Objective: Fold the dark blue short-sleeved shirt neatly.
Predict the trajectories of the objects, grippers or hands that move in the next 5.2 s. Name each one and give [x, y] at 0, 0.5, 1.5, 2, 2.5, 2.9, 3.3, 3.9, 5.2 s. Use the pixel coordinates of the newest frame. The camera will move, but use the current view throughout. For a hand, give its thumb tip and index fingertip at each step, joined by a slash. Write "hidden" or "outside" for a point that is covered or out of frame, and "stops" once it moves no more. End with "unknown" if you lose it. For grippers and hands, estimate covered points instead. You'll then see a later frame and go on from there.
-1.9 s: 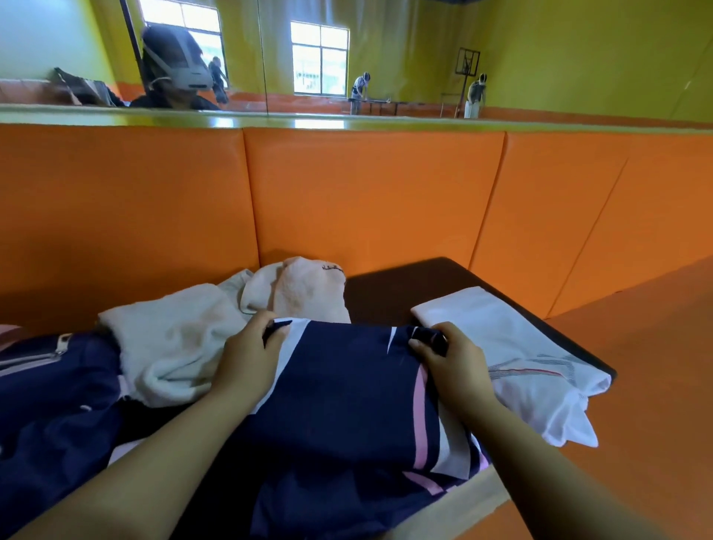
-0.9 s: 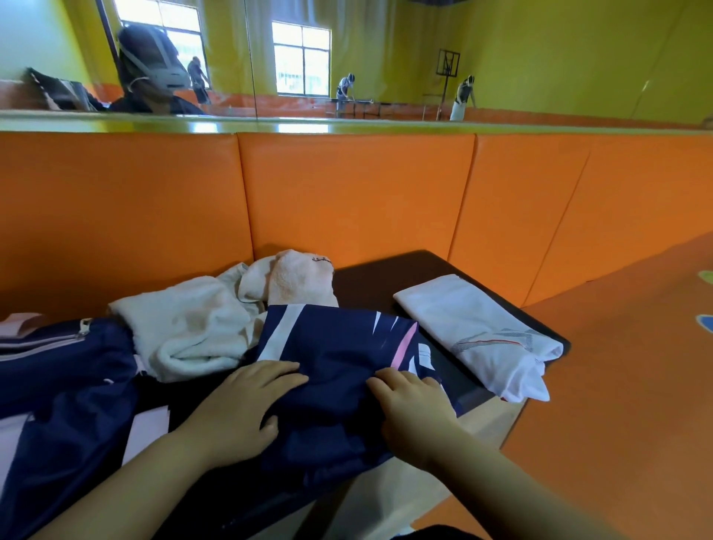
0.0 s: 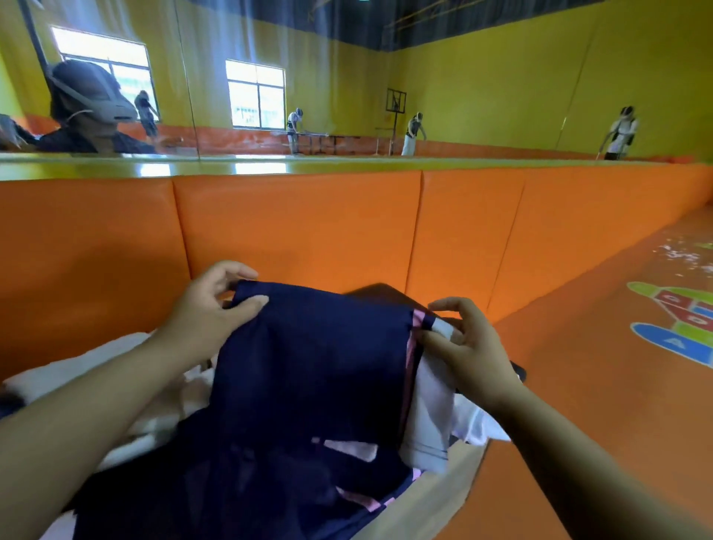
folded navy shirt with pink and white trim: [329, 373] [406, 348] [427, 348] [323, 381] stops
left hand: [272, 300]/[262, 277] [374, 295]/[380, 292] [387, 334]/[385, 323] [291, 415]/[284, 414] outside outside unknown
right hand: [418, 329]/[426, 310] [471, 329]/[476, 318] [489, 352]/[474, 342] [381, 378]/[380, 359] [134, 469]/[151, 454] outside outside unknown

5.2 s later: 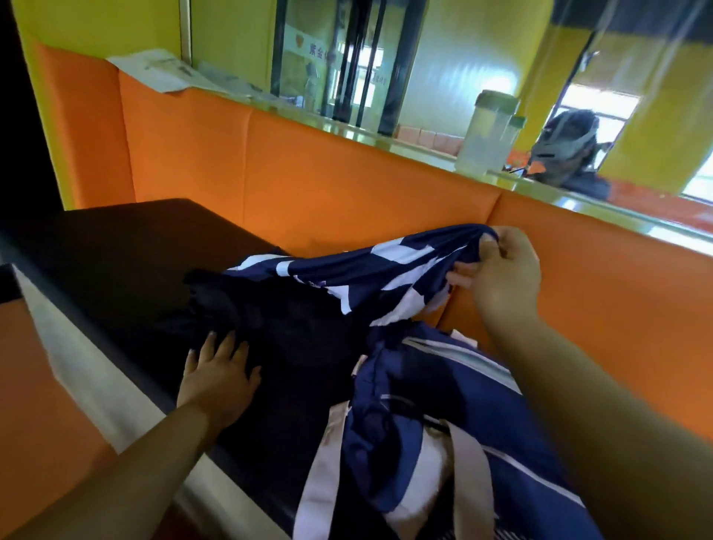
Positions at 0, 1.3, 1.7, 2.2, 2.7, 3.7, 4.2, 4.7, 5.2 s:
navy number 7 jersey with pink collar: [368, 276] [600, 485] [641, 529] [618, 528] outside outside outside outside outside
left hand: [259, 360]/[246, 332] [599, 494]/[570, 431] outside outside outside outside outside outside outside
right hand: [489, 236]/[477, 239] outside outside outside outside outside outside outside outside

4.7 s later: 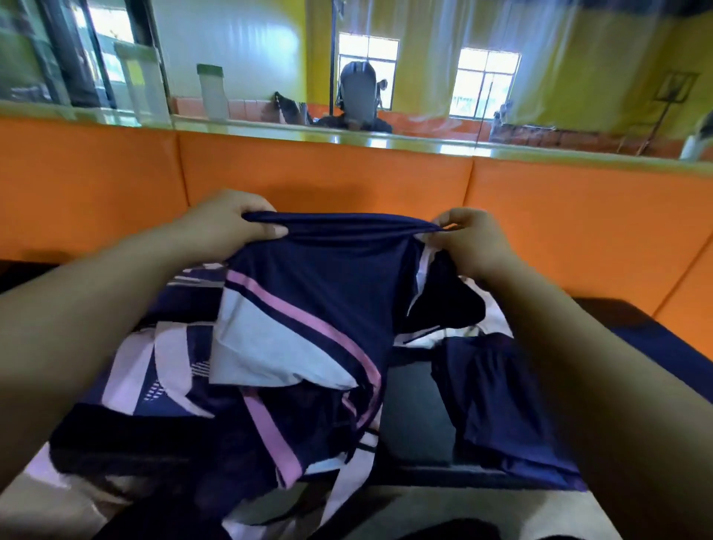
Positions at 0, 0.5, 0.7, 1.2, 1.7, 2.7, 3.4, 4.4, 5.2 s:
navy number 7 jersey with pink collar: [317, 323] [373, 192] [371, 177] [388, 192] [342, 264] [356, 351] [366, 354] [381, 365] [379, 260]
left hand: [287, 229]/[285, 230] [255, 44]/[252, 36] outside outside [233, 135]/[237, 119] [363, 422]/[374, 409] [317, 405]/[348, 387] [297, 316]/[302, 320] [273, 65]/[223, 2]
right hand: [417, 237]/[430, 238] [470, 79]/[475, 89] [461, 41]/[493, 63] outside/[508, 0] [416, 142]/[405, 136] [427, 418]/[427, 419] [479, 386]/[479, 373] [495, 330]/[492, 350] [627, 75]/[668, 108]

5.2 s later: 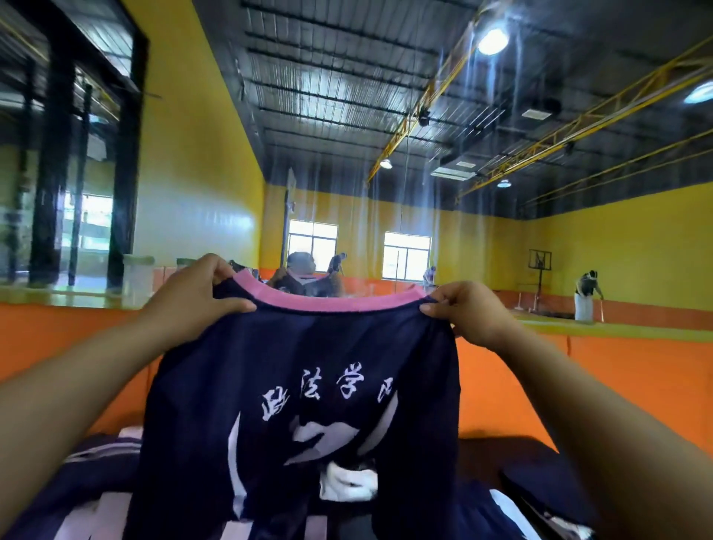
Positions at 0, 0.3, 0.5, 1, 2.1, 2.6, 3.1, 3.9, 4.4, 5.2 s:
navy number 7 jersey with pink collar: [312, 406] [316, 343] [326, 314] [334, 263] [313, 394] [325, 382] [325, 411] [311, 413] [310, 426] [311, 459]
left hand: [258, 305]/[237, 281] [246, 199]/[229, 208] [243, 135]/[212, 161] [243, 74]/[213, 66] [247, 222]/[186, 252] [258, 215]/[251, 219] [255, 243]/[246, 254] [253, 265]/[238, 274] [258, 299]/[253, 307] [300, 362]/[298, 376]
right hand: [422, 307]/[443, 321] [437, 222]/[448, 230] [454, 165]/[467, 184] [507, 36]/[511, 73] [435, 242]/[446, 264] [453, 241]/[455, 253] [450, 259]/[450, 275] [424, 272]/[428, 294] [398, 310]/[403, 325] [337, 365]/[333, 380]

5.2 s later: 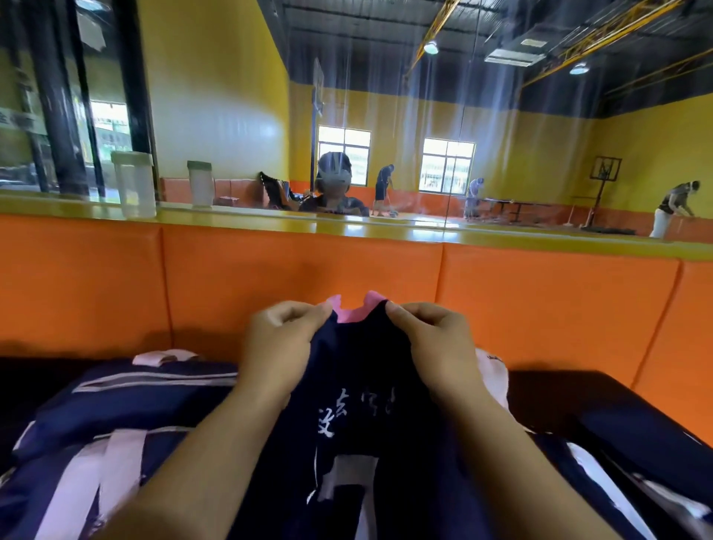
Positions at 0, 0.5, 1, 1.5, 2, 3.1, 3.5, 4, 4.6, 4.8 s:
navy number 7 jersey with pink collar: [354, 434] [349, 477] [359, 510] [364, 461] [341, 398] [374, 331] [414, 325] [415, 275] [399, 101] [387, 218]
left hand: [334, 299]/[333, 319] [343, 355]/[354, 358] [369, 388]/[362, 352] [358, 316]/[352, 308] [391, 193]/[360, 176] [358, 75]/[302, 11] [260, 12]/outside outside unknown
right hand: [388, 304]/[382, 325] [367, 376]/[349, 365] [382, 392]/[360, 377] [407, 373]/[403, 378] [371, 279]/[410, 306] [518, 163]/[523, 198] [576, 89]/[647, 135] outside unknown

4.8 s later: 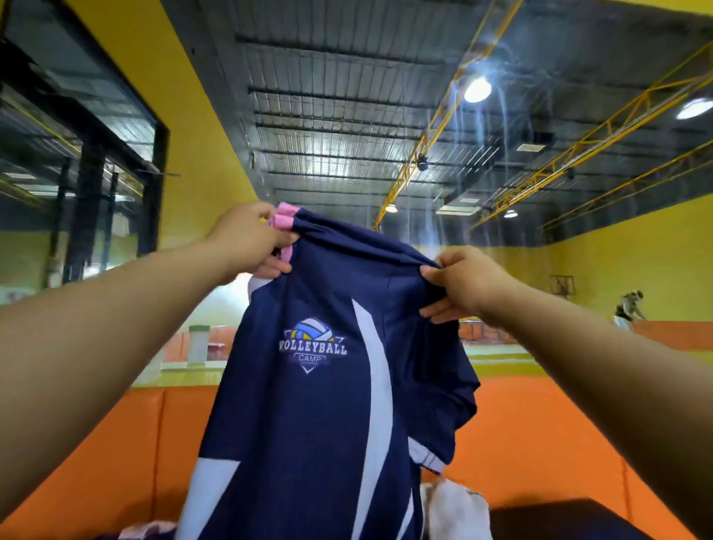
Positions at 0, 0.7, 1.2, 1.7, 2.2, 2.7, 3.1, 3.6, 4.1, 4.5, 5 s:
navy number 7 jersey with pink collar: [334, 384] [429, 374] outside outside outside outside outside outside outside outside outside
left hand: [295, 239]/[290, 229] [363, 329]/[359, 317] outside outside outside outside outside outside outside outside outside
right hand: [420, 272]/[424, 280] [481, 326]/[483, 331] outside outside outside outside outside outside outside outside outside

